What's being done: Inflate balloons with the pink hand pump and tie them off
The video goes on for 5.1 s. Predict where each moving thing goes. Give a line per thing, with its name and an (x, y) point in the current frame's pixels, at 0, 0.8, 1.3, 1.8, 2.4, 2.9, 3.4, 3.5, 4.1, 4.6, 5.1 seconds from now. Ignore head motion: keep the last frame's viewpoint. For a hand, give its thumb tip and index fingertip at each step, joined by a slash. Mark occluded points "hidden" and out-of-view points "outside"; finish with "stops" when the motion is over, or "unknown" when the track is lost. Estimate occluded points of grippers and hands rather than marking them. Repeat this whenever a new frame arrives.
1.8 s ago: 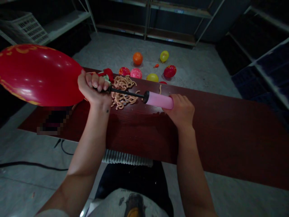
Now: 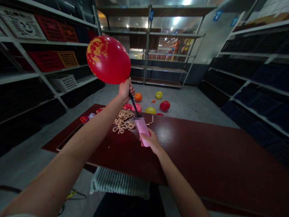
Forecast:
red balloon with gold print: (109, 60) (113, 78) (87, 61) (124, 75) (99, 82) (75, 68) (114, 76) (119, 79) (95, 87) (66, 77) (106, 77)
pink hand pump: (142, 129) (142, 128) (139, 131) (143, 128) (138, 130) (136, 129) (141, 126) (141, 126) (136, 129) (135, 130) (142, 126)
left hand: (131, 78)/(129, 85) (133, 93)/(130, 98) (116, 81)/(113, 84) (137, 95)/(135, 100) (123, 99)/(121, 102) (105, 82)/(104, 85) (129, 91)/(129, 97) (131, 98)/(130, 103) (119, 102)/(117, 106) (101, 88)/(100, 90) (126, 85)/(127, 92)

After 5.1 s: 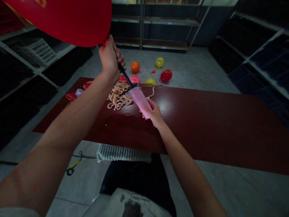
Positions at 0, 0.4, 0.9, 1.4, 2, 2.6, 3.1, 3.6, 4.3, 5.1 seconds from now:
red balloon with gold print: (68, 18) (75, 59) (44, 42) outside (60, 53) (48, 60) outside (66, 28) (39, 67) outside
pink hand pump: (140, 100) (135, 102) (133, 105) (129, 108) (136, 105) (130, 106) (129, 105) (143, 100) (138, 103) (138, 103)
left hand: (110, 39)/(113, 51) (115, 71)/(114, 78) (102, 70)/(100, 75) (76, 65)/(72, 70) (111, 75)/(112, 83) (100, 79)/(99, 85) (69, 64)/(69, 70) (119, 63)/(122, 76) (99, 79)/(100, 85) (94, 60)/(99, 71)
right hand: (140, 105)/(141, 102) (136, 107)/(137, 103) (134, 110)/(135, 102) (133, 113)/(134, 105) (137, 109)/(138, 103) (133, 113)/(135, 103) (133, 113)/(136, 99) (142, 106)/(149, 101) (143, 108)/(147, 101) (142, 110)/(145, 104)

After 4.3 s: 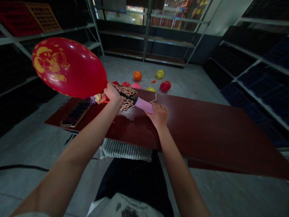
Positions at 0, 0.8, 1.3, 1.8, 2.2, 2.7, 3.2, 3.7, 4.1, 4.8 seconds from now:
red balloon with gold print: (70, 68) (46, 31) (26, 27) (5, 22) outside (131, 25) (93, 44) (33, 10) (108, 38) (76, 52)
pink hand pump: (143, 105) (144, 105) (142, 105) (138, 111) (135, 113) (149, 107) (142, 107) (138, 110) (146, 109) (140, 110)
left hand: (112, 82)/(113, 87) (113, 66)/(117, 75) unknown
right hand: (147, 110)/(150, 104) (145, 112)/(149, 106) (144, 112)/(147, 105) (141, 119)/(143, 110) (137, 121)/(140, 111) (146, 114)/(152, 110) (142, 116)/(147, 109) (139, 119)/(144, 110) (144, 116)/(149, 111) (141, 119)/(145, 110)

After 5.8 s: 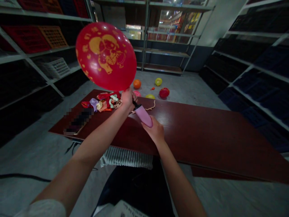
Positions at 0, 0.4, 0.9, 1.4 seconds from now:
red balloon with gold print: (106, 57) (76, 78) (81, 69) (73, 57)
pink hand pump: (143, 115) (137, 117) (139, 114) (139, 113)
left hand: (130, 89)/(128, 94) (105, 83)/(101, 88) (120, 85)/(118, 93) (110, 84)/(107, 89)

